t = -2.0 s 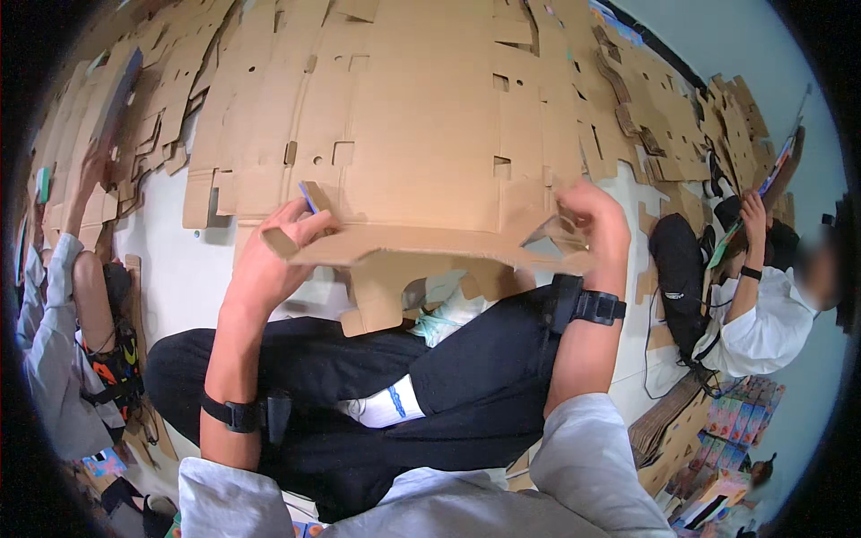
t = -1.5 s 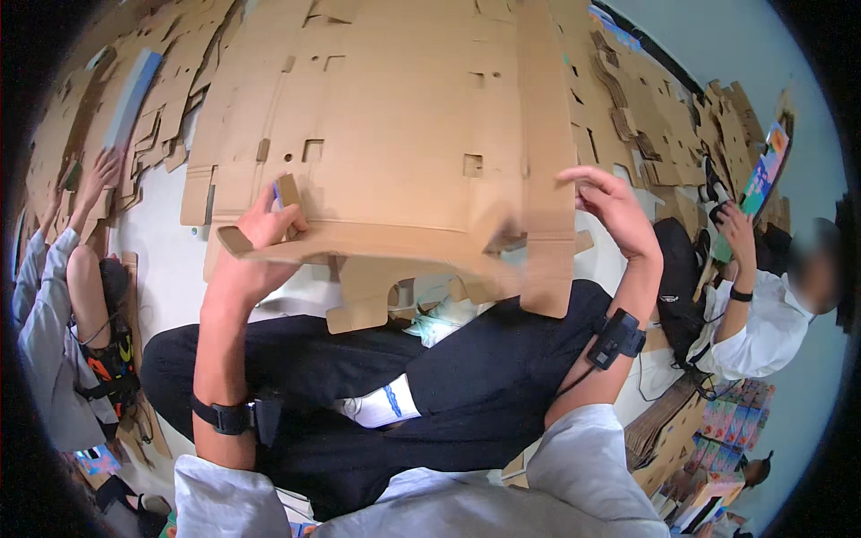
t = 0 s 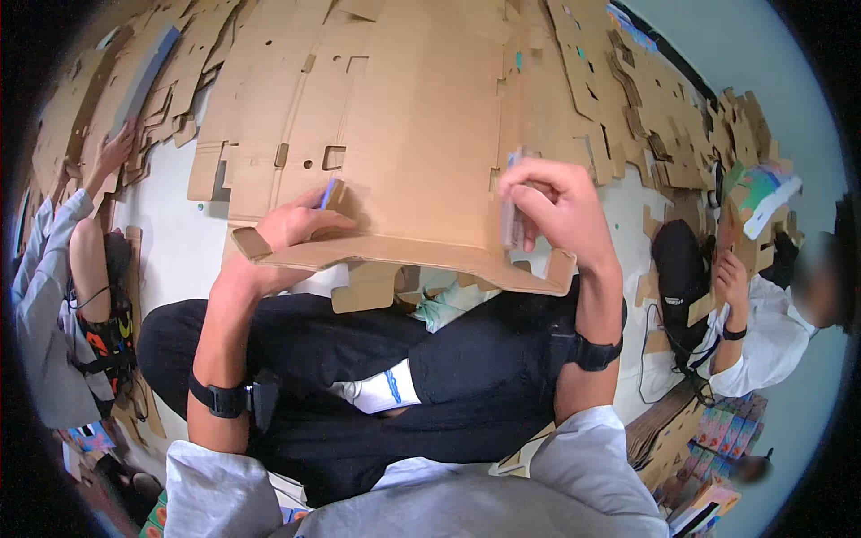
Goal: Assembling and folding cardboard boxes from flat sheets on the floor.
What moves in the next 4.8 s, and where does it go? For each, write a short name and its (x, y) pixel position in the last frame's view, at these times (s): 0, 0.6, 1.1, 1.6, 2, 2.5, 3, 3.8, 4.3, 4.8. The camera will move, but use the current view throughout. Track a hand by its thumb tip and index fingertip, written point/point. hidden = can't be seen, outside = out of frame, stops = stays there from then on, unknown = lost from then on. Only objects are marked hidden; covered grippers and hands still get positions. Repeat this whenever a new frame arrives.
printed cardboard peach box: (424, 134) (405, 143) (400, 138) (404, 138) (395, 140) (406, 144) (414, 122) stops
left hand: (327, 258)/(350, 225) (268, 218)/(247, 206) (209, 163)/(222, 155) (270, 184)/(234, 143) (278, 209)/(272, 129) (378, 253)/(386, 228) (355, 212)/(337, 160) (332, 171)/(330, 165) (327, 169)/(331, 147) (326, 150)/(327, 149)
right hand: (509, 193)/(500, 198) (459, 202)/(450, 194) (460, 194)/(451, 187) (459, 183)/(451, 185) (450, 186)/(443, 188) (445, 180)/(429, 180) (531, 111)/(490, 114) (500, 144)/(508, 148) (501, 134)/(507, 149) (500, 128)/(506, 145)

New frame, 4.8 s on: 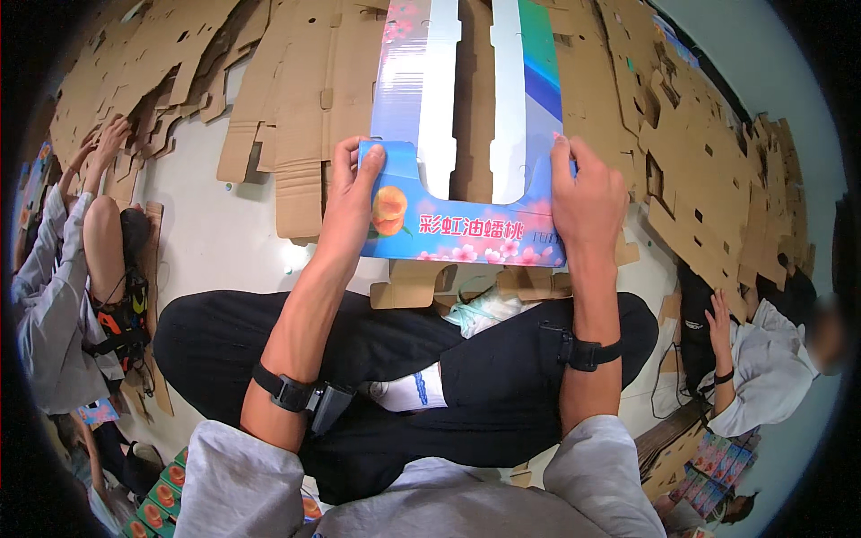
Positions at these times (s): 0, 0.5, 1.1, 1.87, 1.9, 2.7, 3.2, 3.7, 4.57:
printed cardboard peach box: (471, 118) (471, 104) (466, 211) (469, 206) (469, 208) (481, 251) (508, 301) (483, 342) (460, 346)
left hand: (377, 144)/(375, 141) (383, 137)/(374, 133) (419, 212)/(426, 143) (397, 211)/(360, 143) (398, 210)/(365, 141) (363, 218)/(343, 187) (332, 197)/(329, 158) (503, 237)/(494, 159) (464, 208)/(441, 188)
right hand: (561, 142)/(563, 159) (541, 127)/(553, 132) (439, 341)/(482, 306) (473, 215)/(493, 220) (473, 217)/(493, 222) (492, 219)/(523, 245) (507, 324)/(547, 336) (434, 404)/(474, 392) (499, 211)/(521, 176)

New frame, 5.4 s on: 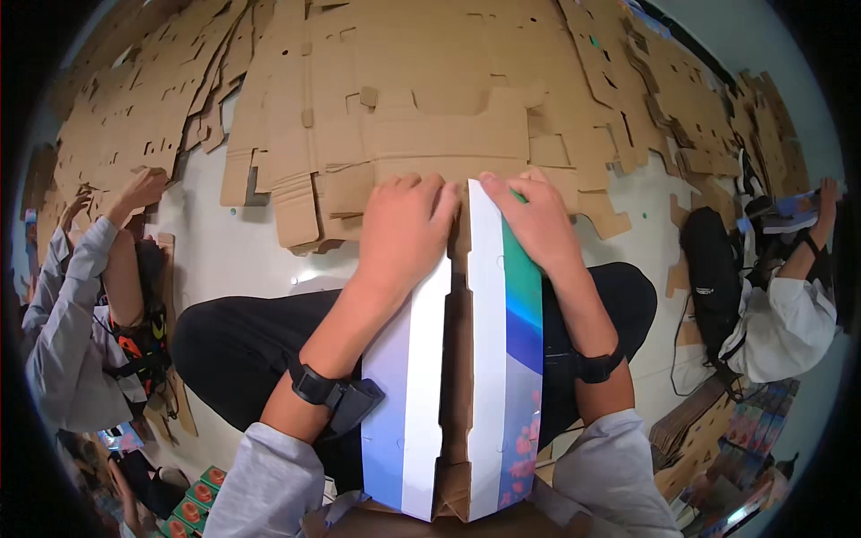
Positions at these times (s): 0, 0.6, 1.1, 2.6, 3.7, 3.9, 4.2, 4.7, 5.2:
printed cardboard peach box: (455, 336) (457, 335) (462, 334) (468, 322) (451, 335) (448, 335) (446, 340) (450, 342) (455, 341)
left hand: (448, 191)/(435, 193) (380, 180)/(323, 173) (377, 182)/(343, 183) (395, 188)/(376, 208) (334, 212)/(356, 197) (379, 259)/(391, 197) (380, 218)/(382, 187) (372, 247)/(390, 208) (352, 246)/(355, 182)
right hand: (485, 184)/(500, 200) (540, 176)/(572, 174) (541, 157)/(525, 166) (550, 176)/(540, 156) (562, 216)/(549, 203) (528, 229)/(522, 205) (495, 242)/(505, 192) (541, 226)/(555, 215) (548, 242)/(542, 281)

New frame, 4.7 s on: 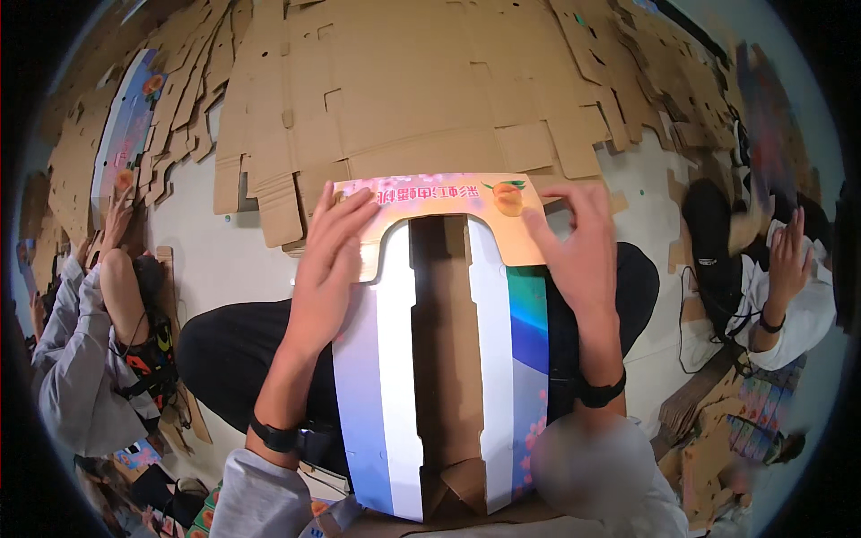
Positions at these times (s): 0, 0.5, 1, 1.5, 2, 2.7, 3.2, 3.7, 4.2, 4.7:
printed cardboard peach box: (445, 336) (449, 336) (450, 343) (448, 361) (443, 354) (444, 352) (446, 355) (442, 346) (446, 349) (451, 343)
left hand: (360, 246)/(376, 205) (338, 248)/(338, 182) (313, 216)/(329, 232) (344, 266)/(364, 278) (315, 262)/(346, 253) (342, 252)/(353, 231) (408, 326)/(432, 297) (412, 322)/(403, 312) (400, 296)/(408, 267) (387, 267)/(395, 214)
right hand: (531, 213)/(546, 199) (539, 229)/(535, 268) (552, 244)/(543, 282) (547, 274)/(547, 304) (543, 264)/(538, 283) (528, 250)/(533, 237) (467, 342)/(463, 331) (471, 338)/(480, 329) (492, 307)/(505, 312) (566, 228)/(558, 217)

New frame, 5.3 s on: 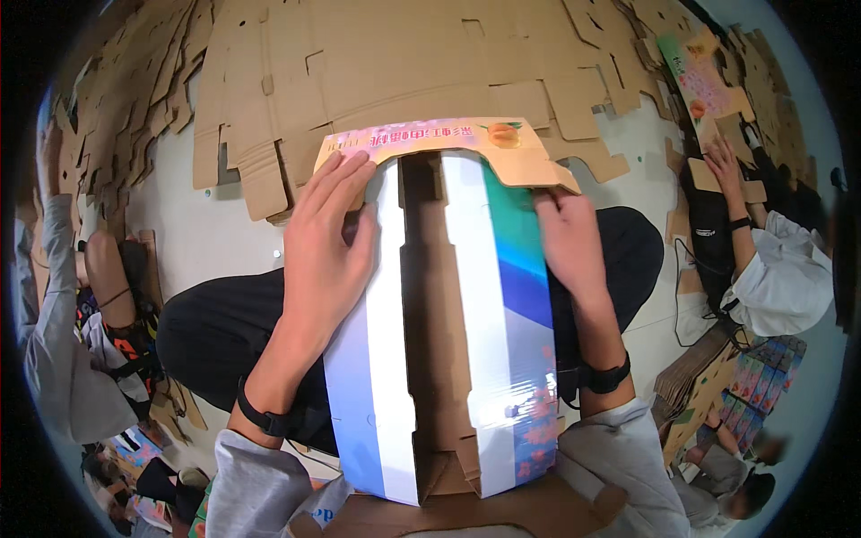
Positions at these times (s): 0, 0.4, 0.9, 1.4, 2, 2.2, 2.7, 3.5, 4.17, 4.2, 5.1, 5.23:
printed cardboard peach box: (437, 307) (434, 304) (438, 309) (445, 313) (439, 320) (438, 316) (439, 318) (437, 328) (437, 327) (437, 327) (426, 316) (421, 305)
left hand: (353, 211)/(364, 161) (345, 215)/(371, 166) (325, 237)/(365, 186) (323, 262)/(353, 228) (326, 237)/(322, 230) (324, 238)/(323, 223) (339, 251)/(322, 187) (390, 282)/(420, 251) (413, 261)/(386, 260) (413, 261)/(387, 260) (398, 232)/(367, 242) (391, 223)/(362, 234)
right hand: (539, 193)/(533, 184) (548, 178)/(561, 150) (555, 214)/(570, 212) (555, 254)/(575, 262) (531, 250)/(550, 246) (505, 259)/(550, 256) (492, 265)/(549, 256) (465, 275)/(467, 259) (466, 306)/(478, 288) (465, 305)/(478, 288) (552, 272)/(558, 211) (534, 323)/(539, 232)

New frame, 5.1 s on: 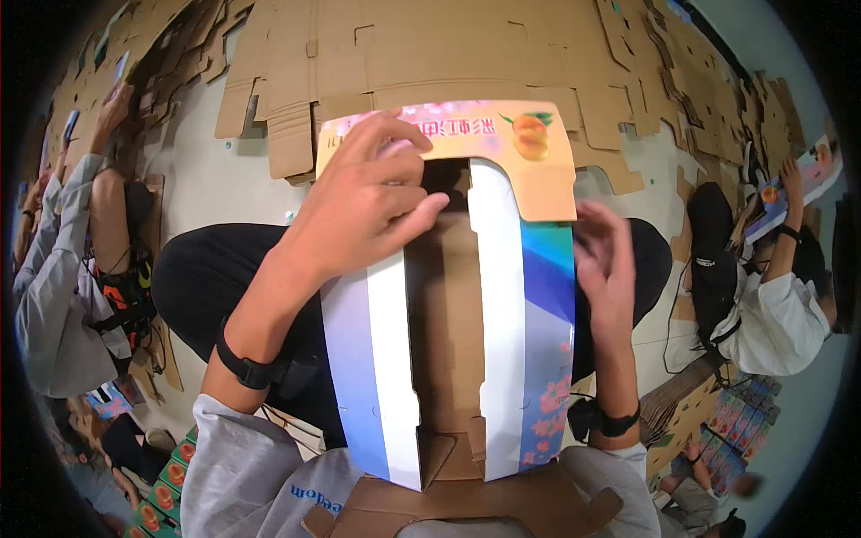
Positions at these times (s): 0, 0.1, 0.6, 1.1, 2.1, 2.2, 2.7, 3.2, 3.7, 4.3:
printed cardboard peach box: (447, 289) (442, 278) (476, 172) (488, 77) (506, 60) (504, 60) (500, 63) (492, 63) (487, 69) (485, 70)
left hand: (433, 201)/(400, 207) (428, 190)/(396, 197) (332, 105)/(344, 89) (355, 147)/(377, 108) (399, 185)/(417, 129) (403, 191)/(421, 133) (400, 136)/(413, 135) (374, 122)/(370, 98) (363, 107)/(366, 89) (361, 110)/(380, 89)
right hand: (574, 262)/(583, 209) (552, 310)/(560, 228) (595, 203)/(591, 147) (559, 73)/(554, 74) (608, 84)/(595, 77) (608, 84)/(595, 78) (598, 85)/(585, 79) (587, 84)/(575, 80) stops

